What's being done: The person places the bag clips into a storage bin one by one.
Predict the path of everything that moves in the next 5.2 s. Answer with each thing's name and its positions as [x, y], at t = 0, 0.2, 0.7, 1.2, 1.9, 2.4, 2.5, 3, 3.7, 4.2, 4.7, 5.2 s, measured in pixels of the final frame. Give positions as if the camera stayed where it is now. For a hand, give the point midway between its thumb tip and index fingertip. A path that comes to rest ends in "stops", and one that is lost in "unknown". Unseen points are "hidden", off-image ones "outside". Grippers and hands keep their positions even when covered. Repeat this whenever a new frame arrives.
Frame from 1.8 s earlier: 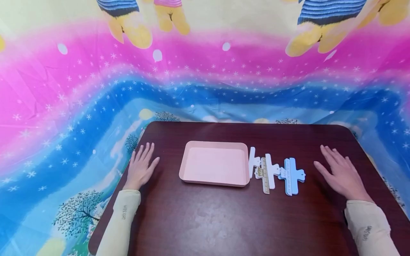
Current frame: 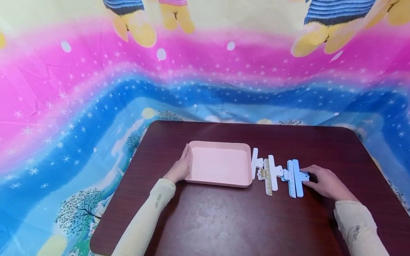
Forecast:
light blue bag clip: [299, 178] [299, 176] [294, 166] [289, 161] [289, 155] [289, 152] [289, 152] [289, 149] [287, 146] [285, 146] [276, 148] [259, 146]
right hand: [305, 178] [306, 176] [302, 167] [294, 160] [294, 156] [295, 155] [295, 154] [297, 151] [296, 146] [294, 146] [284, 146] [267, 145]

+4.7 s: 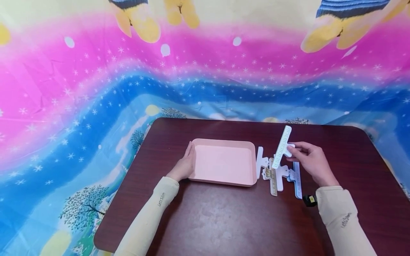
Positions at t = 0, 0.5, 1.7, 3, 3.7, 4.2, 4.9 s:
light blue bag clip: [283, 148] [265, 146] [221, 144] [206, 155] [204, 158] [203, 159] [200, 159]
right hand: [291, 146] [273, 144] [226, 142] [212, 152] [210, 156] [209, 157] [206, 158]

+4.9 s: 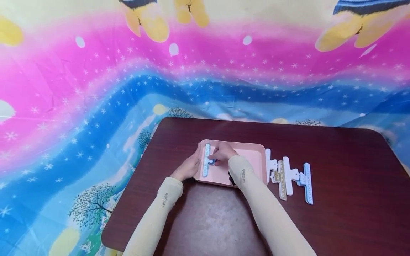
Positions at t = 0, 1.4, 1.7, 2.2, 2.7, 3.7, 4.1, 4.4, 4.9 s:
light blue bag clip: [307, 183] [307, 183] [307, 183] [307, 183] [314, 184] [316, 178] [312, 170] [313, 167] [312, 163]

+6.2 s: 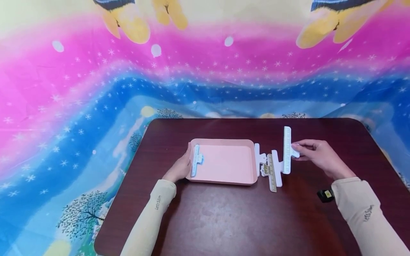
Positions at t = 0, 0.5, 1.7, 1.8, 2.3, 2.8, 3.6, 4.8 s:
light blue bag clip: [288, 150] [282, 152] [257, 150] [254, 150] [241, 150] [230, 150] [217, 151] [208, 157]
right hand: [296, 147] [289, 148] [263, 147] [260, 146] [248, 147] [237, 147] [223, 148] [214, 155]

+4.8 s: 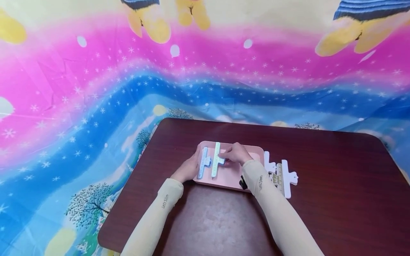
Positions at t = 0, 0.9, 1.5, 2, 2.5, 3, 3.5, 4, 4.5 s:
right hand: [223, 158] [221, 161] [220, 161] [220, 162] [221, 162] [232, 154] [275, 158] [294, 177] [293, 179]

